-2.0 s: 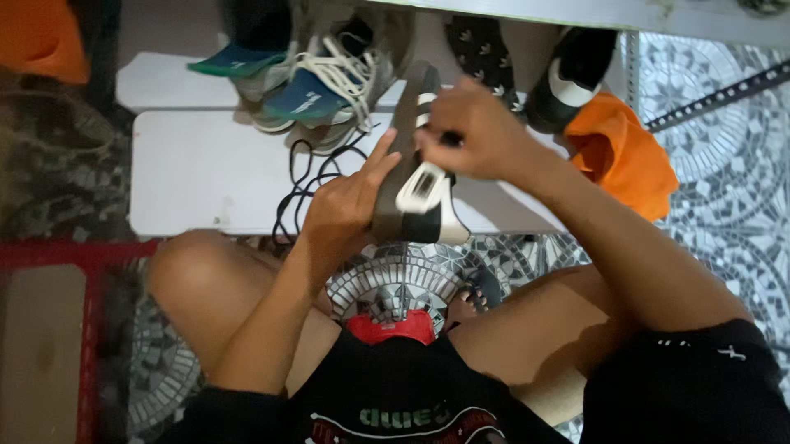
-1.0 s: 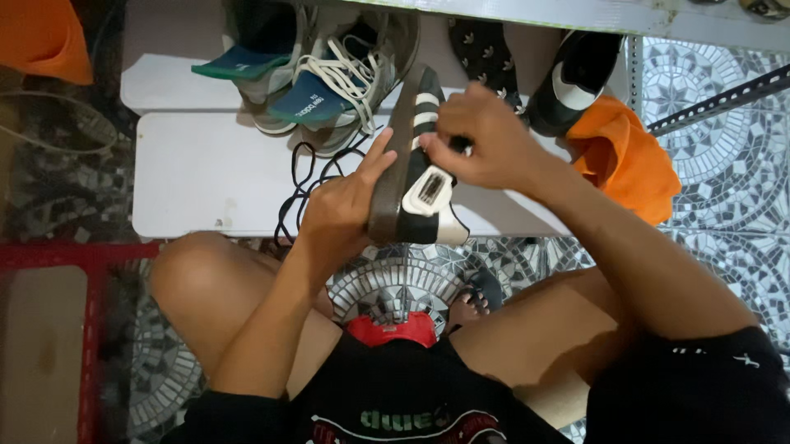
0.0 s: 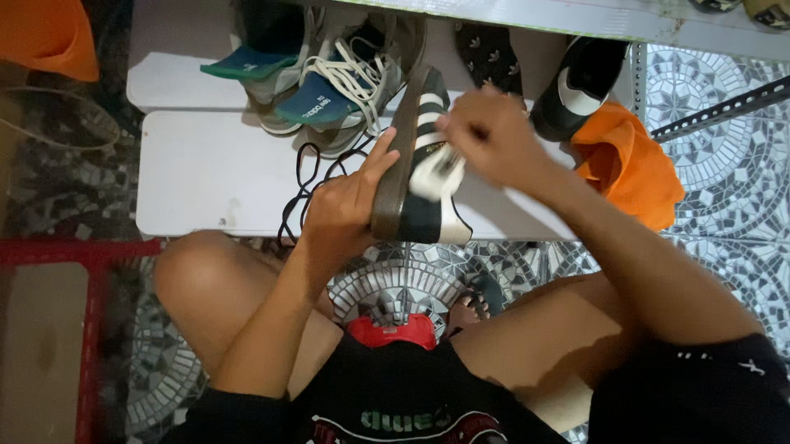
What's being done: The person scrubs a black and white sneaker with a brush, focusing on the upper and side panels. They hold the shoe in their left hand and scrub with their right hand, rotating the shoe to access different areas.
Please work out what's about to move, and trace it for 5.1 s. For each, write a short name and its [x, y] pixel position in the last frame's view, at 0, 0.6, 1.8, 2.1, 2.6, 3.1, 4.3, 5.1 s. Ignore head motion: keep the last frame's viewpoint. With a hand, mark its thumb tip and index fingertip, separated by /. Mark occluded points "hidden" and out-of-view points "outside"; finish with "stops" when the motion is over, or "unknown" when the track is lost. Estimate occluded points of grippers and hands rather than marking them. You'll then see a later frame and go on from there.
white shoe brush with black handle: [449, 162] [466, 138] [467, 130] [429, 239] [456, 176] [476, 121] [461, 108] [436, 113]
left hand: [397, 194]/[393, 154] [377, 194]/[385, 148] [378, 192]/[394, 153] [385, 188]/[413, 163] [382, 187]/[411, 159] [363, 193]/[404, 161] [371, 204]/[391, 165] [368, 207]/[389, 169]
right hand: [444, 119]/[458, 146] [469, 100]/[475, 133] [467, 99]/[490, 130] [409, 206]/[443, 206] [450, 137]/[486, 148] [470, 76]/[509, 107] [461, 75]/[490, 107] [438, 82]/[465, 114]

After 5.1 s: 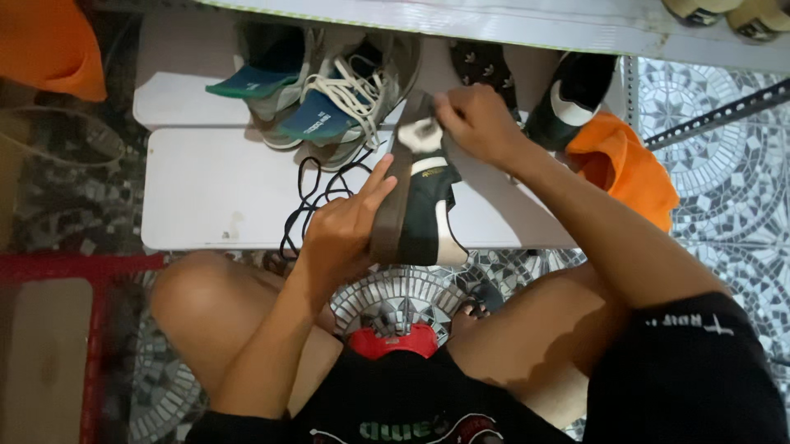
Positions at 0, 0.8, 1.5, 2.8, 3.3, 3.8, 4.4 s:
black sneaker with white stripes: [416, 185] [414, 183] [406, 177] [406, 176] [395, 172] [412, 182] [411, 181]
white shoe brush with black handle: [434, 127] [461, 101] [436, 120] [464, 147] [453, 151] [436, 209] [439, 202]
left hand: [370, 218]/[390, 181] [374, 212]/[388, 171] [383, 218]/[373, 169] [394, 215]/[379, 161] [391, 213]/[364, 152] [405, 222]/[390, 171] [400, 215]/[389, 169]
right hand: [436, 98]/[463, 128] [471, 77]/[485, 122] [449, 103]/[456, 145] [468, 119]/[478, 152] [460, 122]/[470, 158] [422, 157]/[460, 178] [423, 159]/[465, 177]

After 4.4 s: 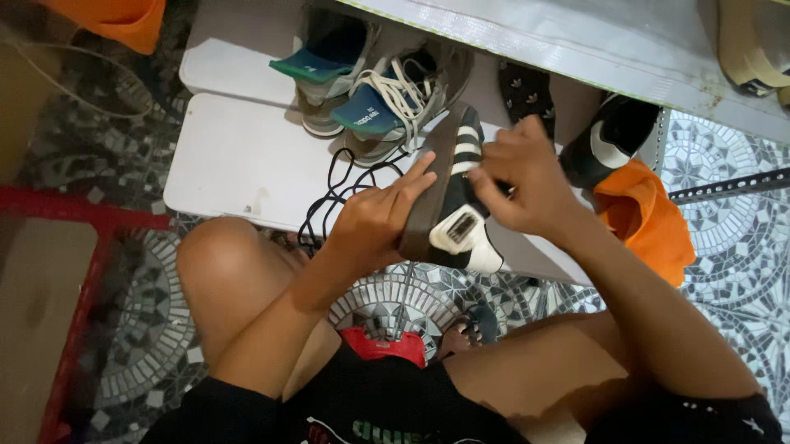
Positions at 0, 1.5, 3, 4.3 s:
white shoe brush with black handle: [472, 216] [489, 188] [493, 224] [474, 215]
left hand: [430, 222]/[430, 175] [405, 225]/[431, 181] [424, 219]/[429, 177] [428, 227]/[428, 175]
right hand: [465, 171]/[501, 196] [499, 137]/[518, 170] [515, 159]/[540, 200] [496, 165]/[524, 192]

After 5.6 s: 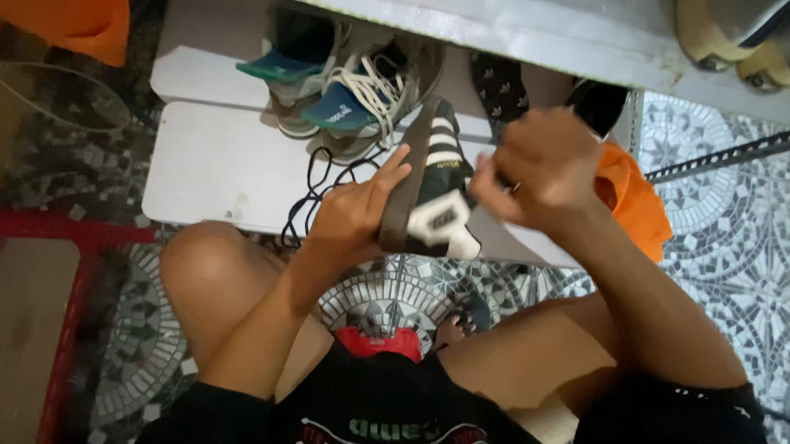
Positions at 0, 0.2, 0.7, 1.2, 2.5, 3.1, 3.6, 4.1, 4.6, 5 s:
white shoe brush with black handle: [459, 203] [448, 224] [457, 222] [473, 179] [504, 183] [491, 266] [488, 204] [465, 159] [484, 138] [493, 137]
left hand: [410, 216]/[404, 166] [403, 214]/[407, 166] [400, 214]/[404, 166] [399, 216]/[401, 158] [393, 221]/[409, 176] [391, 215]/[405, 175] [390, 213]/[412, 178] [374, 235]/[417, 185] [379, 215]/[415, 185] [383, 224]/[401, 191]
right hand: [487, 146]/[516, 187] [450, 178]/[484, 196] [454, 173]/[494, 192] [484, 132]/[517, 161] [493, 159]/[491, 147] [472, 232]/[431, 200] [475, 169]/[488, 185] [466, 122]/[486, 137] [495, 102]/[509, 123] [508, 160]/[517, 158]

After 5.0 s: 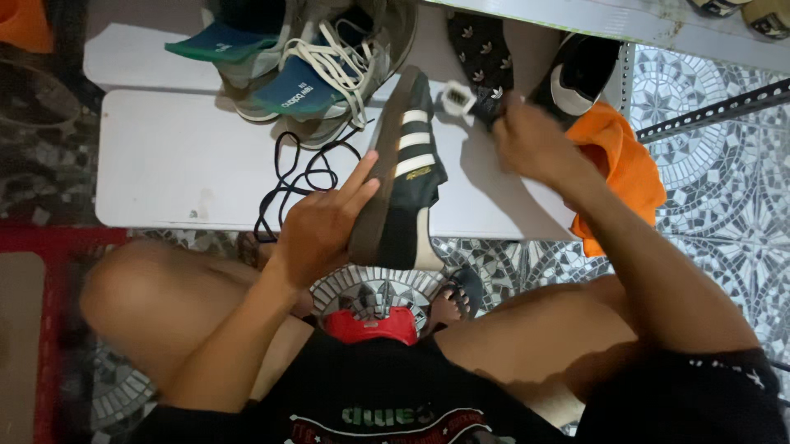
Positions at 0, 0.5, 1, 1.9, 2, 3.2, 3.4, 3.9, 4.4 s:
white shoe brush with black handle: [474, 107] [464, 136] stops
small white cleaning eraser: [523, 152] [537, 142] [505, 150] [439, 204] [436, 180] [427, 216] [417, 180] [419, 186] [430, 209]
left hand: [358, 215]/[373, 179] [354, 214]/[378, 193] [353, 210]/[381, 187] [385, 187]/[395, 175] [386, 187]/[399, 175] [373, 190]/[388, 174] [375, 193]/[391, 175] [371, 191]/[390, 175] [361, 193]/[386, 166]
right hand: [492, 132]/[501, 129] [527, 143]/[513, 142] [513, 162]/[510, 147] [429, 219]/[433, 190] [428, 188]/[437, 169] [422, 217]/[423, 201] [412, 184]/[420, 169] [410, 188]/[419, 176] [424, 210]/[422, 200]

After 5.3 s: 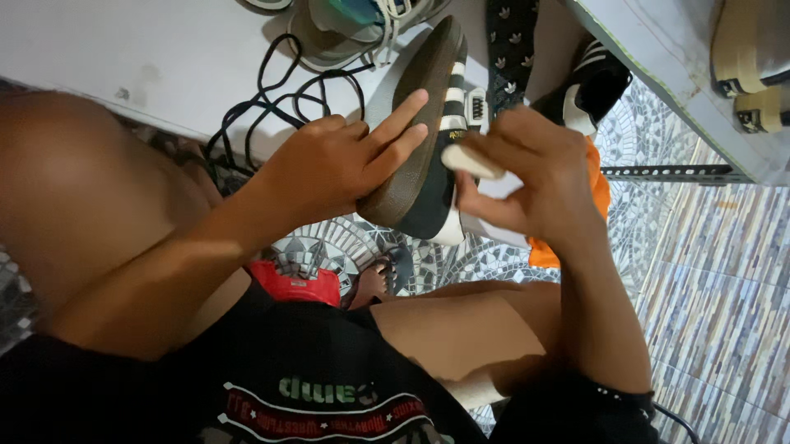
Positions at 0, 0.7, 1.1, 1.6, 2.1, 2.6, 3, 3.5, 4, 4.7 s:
white shoe brush with black handle: [476, 116] [476, 116] [486, 130] [557, 97] [505, 164] [490, 118] [481, 127] [508, 159] [491, 221] [552, 91]
small white cleaning eraser: [470, 162] hidden hidden [519, 153] stops
left hand: [373, 149]/[418, 130] [346, 153]/[404, 121] [367, 160]/[414, 122] [365, 142]/[413, 122] [379, 150]/[419, 125] [357, 148]/[420, 121] [372, 143]/[418, 126] [366, 145]/[418, 122] [365, 152]/[415, 114] [405, 177]/[402, 109]
right hand: [459, 161]/[465, 147] [513, 153]/[528, 144] [466, 134]/[480, 137] [533, 121]/[535, 113] [486, 127]/[493, 147] [506, 81]/[510, 102] [485, 78]/[490, 103] [519, 111]/[518, 121] [472, 169]/[489, 179] [548, 85]/[543, 108]

